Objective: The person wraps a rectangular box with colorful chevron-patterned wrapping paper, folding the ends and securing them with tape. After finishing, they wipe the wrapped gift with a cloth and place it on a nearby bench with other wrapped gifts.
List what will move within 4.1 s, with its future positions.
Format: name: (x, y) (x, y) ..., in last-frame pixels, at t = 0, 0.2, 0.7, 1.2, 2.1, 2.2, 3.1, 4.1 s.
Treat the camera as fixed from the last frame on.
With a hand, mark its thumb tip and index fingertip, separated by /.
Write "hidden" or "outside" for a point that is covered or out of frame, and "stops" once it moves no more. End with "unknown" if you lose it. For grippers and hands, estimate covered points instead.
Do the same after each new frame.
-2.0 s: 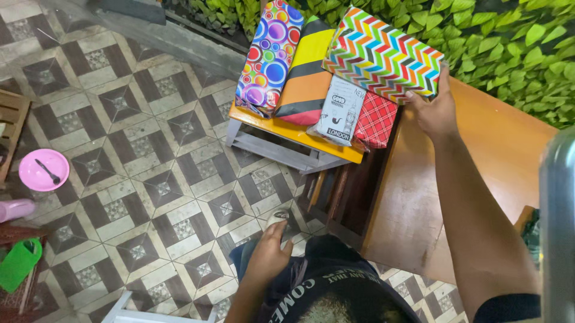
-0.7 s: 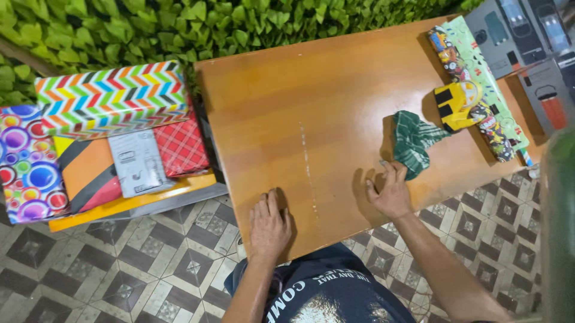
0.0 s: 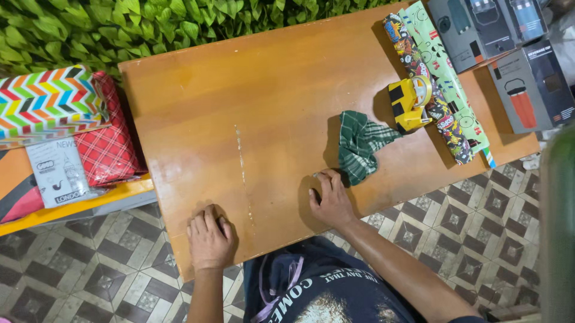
comic-print wrapping paper: (428, 88) (428, 88) (428, 88) (428, 88) (428, 88) (428, 87) (530, 34) (275, 143)
left hand: (223, 221)/(208, 205) (223, 229)/(206, 212) (219, 229)/(202, 214) (266, 223)/(244, 208) (264, 225)/(244, 211) (264, 225)/(244, 211) (266, 224)/(246, 211) (294, 198)/(258, 175)
right hand: (312, 192)/(318, 174) (313, 196)/(320, 178) (313, 203)/(315, 188) (373, 203)/(370, 190) (460, 140)/(478, 122) (445, 146)/(463, 128) (508, 113)/(511, 108) (347, 165)/(354, 144)

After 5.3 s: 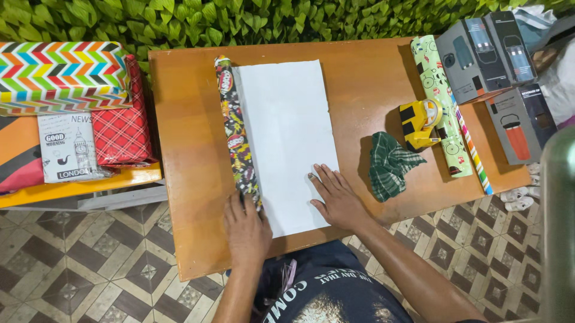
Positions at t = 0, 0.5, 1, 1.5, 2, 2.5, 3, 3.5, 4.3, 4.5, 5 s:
comic-print wrapping paper: (277, 148) (285, 147) (282, 149) (290, 152) (291, 154) (284, 158) (289, 166) (302, 160) (302, 156) (304, 158) (307, 157)
green checked cloth: (391, 165) (391, 165) (391, 165) (391, 165) (391, 165) (391, 165) (411, 157) (416, 173) (373, 168) (329, 185) (335, 186)
left hand: (261, 213)/(246, 195) (251, 217)/(233, 196) (244, 220)/(222, 209) (217, 229)/(206, 204) (204, 231)/(197, 200) (186, 219)/(173, 206) (186, 226)/(177, 218) (208, 224)/(198, 214) (229, 229)/(209, 209) (231, 230)/(209, 209) (236, 230)/(212, 207)
right hand: (313, 200)/(313, 174) (332, 196)/(331, 173) (346, 193)/(343, 171) (355, 193)/(355, 170) (366, 195)/(365, 173) (379, 183)/(383, 164) (403, 166)/(418, 155) (424, 180)/(433, 174) (371, 176)/(383, 157) (331, 208)/(336, 183) (336, 216)/(341, 189)

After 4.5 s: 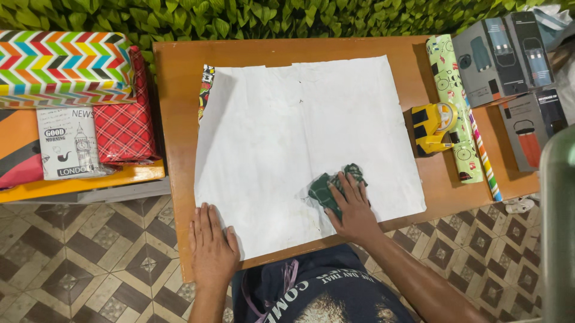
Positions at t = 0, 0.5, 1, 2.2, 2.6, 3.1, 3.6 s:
comic-print wrapping paper: (305, 156) (309, 155) (308, 155) (310, 153) (299, 150) (284, 136) (279, 138)
green checked cloth: (334, 188) (342, 190) (364, 171) (317, 141) (258, 127) (172, 141) (159, 117)
right hand: (331, 208)/(336, 182) (336, 215)/(342, 189) (355, 191)/(367, 167) (314, 156)/(327, 131) (272, 145)/(274, 118) (216, 154)/(206, 132) (202, 127)/(193, 103)

